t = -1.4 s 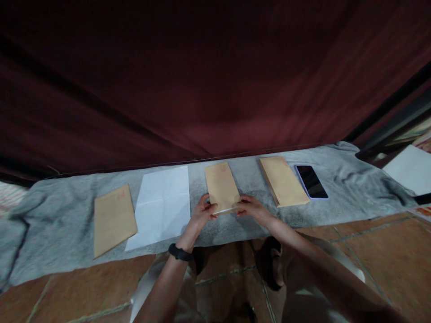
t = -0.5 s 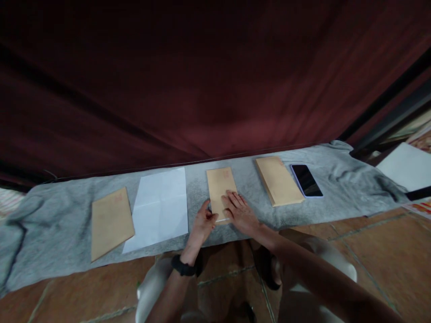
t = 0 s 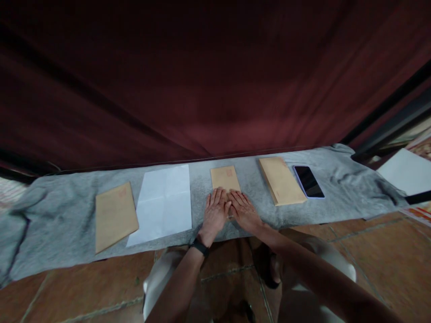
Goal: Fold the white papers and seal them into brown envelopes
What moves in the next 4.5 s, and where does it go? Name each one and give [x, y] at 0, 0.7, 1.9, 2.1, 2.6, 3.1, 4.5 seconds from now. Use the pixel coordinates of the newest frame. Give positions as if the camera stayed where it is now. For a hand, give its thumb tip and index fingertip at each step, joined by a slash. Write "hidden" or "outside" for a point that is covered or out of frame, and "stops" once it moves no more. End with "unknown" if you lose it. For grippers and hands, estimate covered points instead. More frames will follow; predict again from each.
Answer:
left hand: [228, 203]/[226, 192] [222, 225]/[226, 211] [226, 224]/[234, 214] [231, 229]/[238, 216] [230, 233]/[236, 216] [231, 235]/[232, 218] [230, 237]/[229, 217]
right hand: [232, 207]/[228, 195] [238, 206]/[232, 205] [238, 210]/[234, 211] [237, 209]/[233, 211] [233, 238]/[232, 218] [238, 231]/[238, 216] [236, 230]/[238, 214]

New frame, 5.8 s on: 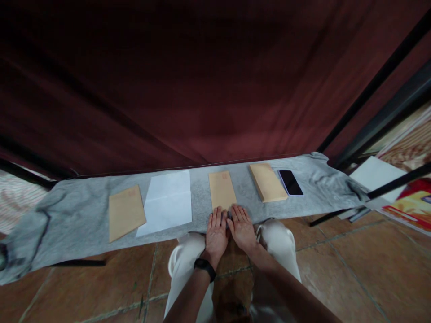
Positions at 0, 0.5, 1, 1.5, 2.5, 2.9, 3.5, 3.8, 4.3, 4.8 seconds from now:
left hand: [222, 227]/[225, 211] [222, 228]/[225, 210] [234, 217]/[230, 207] [233, 222]/[223, 208] [222, 225]/[223, 210] [227, 225]/[224, 210] [228, 225]/[224, 210] [228, 219]/[224, 206] [224, 203]/[226, 208] [226, 208]/[225, 211]
right hand: [228, 221]/[229, 209] [224, 220]/[225, 208] [233, 221]/[228, 209] [233, 221]/[230, 208] [225, 221]/[224, 210] [233, 218]/[233, 207] [234, 204]/[236, 203] [231, 201]/[233, 204] [226, 203]/[223, 202] [234, 214]/[228, 207]

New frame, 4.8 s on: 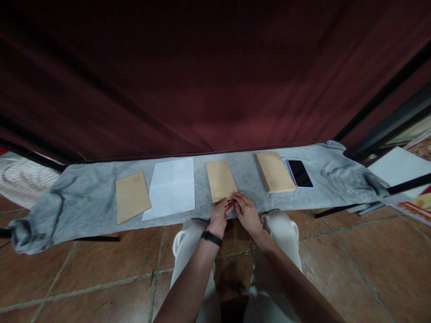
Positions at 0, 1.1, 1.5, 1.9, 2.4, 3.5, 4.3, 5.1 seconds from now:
left hand: [229, 198]/[228, 200] [225, 205]/[227, 206] [220, 207]/[221, 197] [222, 211]/[221, 200] [223, 215]/[224, 200] [223, 220]/[221, 204] [214, 204]/[215, 198] [219, 200]/[217, 198]
right hand: [238, 204]/[231, 196] [232, 211]/[227, 199] [233, 210]/[227, 200] [232, 208]/[226, 199] [224, 213]/[223, 200] [225, 218]/[223, 204] [239, 202]/[238, 198] [240, 197]/[243, 196]

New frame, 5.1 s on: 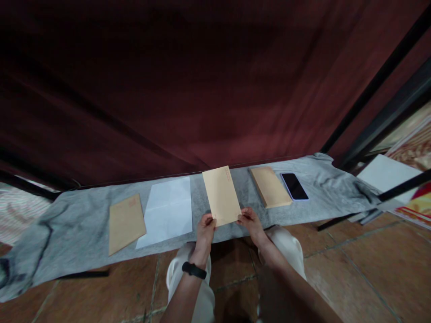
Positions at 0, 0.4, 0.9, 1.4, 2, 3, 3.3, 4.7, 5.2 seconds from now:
brown envelope: [222, 196] [221, 197] [236, 190] [272, 178] [272, 183] [272, 183] [271, 182] [267, 184] [266, 185]
left hand: [217, 220]/[216, 217] [222, 222]/[217, 217] [237, 213]/[235, 208] [271, 198]/[271, 193] [269, 201]/[267, 194] [268, 204]/[269, 200] [266, 204]/[268, 204] unknown
right hand: [238, 215]/[242, 214] [239, 216]/[242, 214] [252, 208]/[252, 210] [290, 192]/[285, 192] [290, 198]/[286, 196] [287, 196]/[283, 195] [288, 196]/[284, 194] [276, 180]/[273, 181] [275, 180]/[273, 177]

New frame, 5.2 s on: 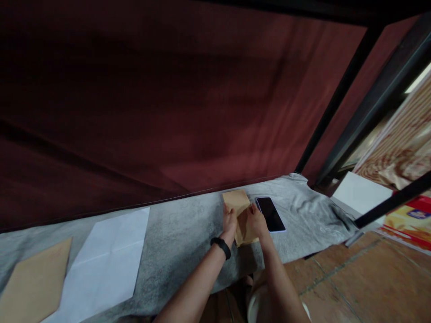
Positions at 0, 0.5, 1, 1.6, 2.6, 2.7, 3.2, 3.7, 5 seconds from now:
white paper sheet: [107, 259] [107, 259] [107, 259] [108, 266] [180, 239] [180, 239] [185, 240] [184, 241] [179, 241]
right hand: [249, 210]/[248, 204] [250, 211]/[247, 210] [250, 209]/[251, 200] [151, 271]/[150, 269] [200, 259]/[201, 265] [203, 258]/[203, 263] [209, 255]/[210, 260] [205, 258]/[207, 262] [198, 232]/[202, 219]

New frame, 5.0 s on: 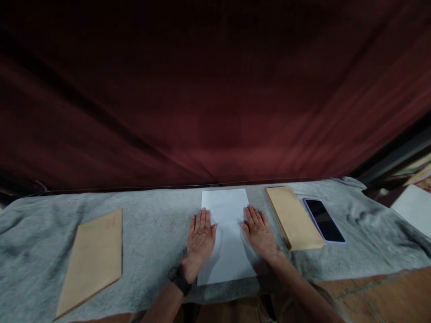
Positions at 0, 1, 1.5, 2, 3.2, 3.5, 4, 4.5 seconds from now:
white paper sheet: [227, 231] [227, 231] [227, 231] [228, 231] [227, 235] [227, 229] [226, 224] [226, 220]
left hand: [213, 225]/[209, 212] [211, 216]/[208, 203] [223, 260]/[226, 238] [195, 293]/[219, 258] [211, 268]/[219, 246] [208, 252]/[210, 256] [205, 228]/[204, 233] [203, 219]/[202, 223]
right hand: [243, 224]/[245, 210] [245, 212]/[247, 200] [244, 250]/[238, 233] [274, 260]/[250, 244] [253, 255]/[245, 249] [251, 251]/[246, 248] [248, 225]/[249, 233] [246, 218]/[250, 223]

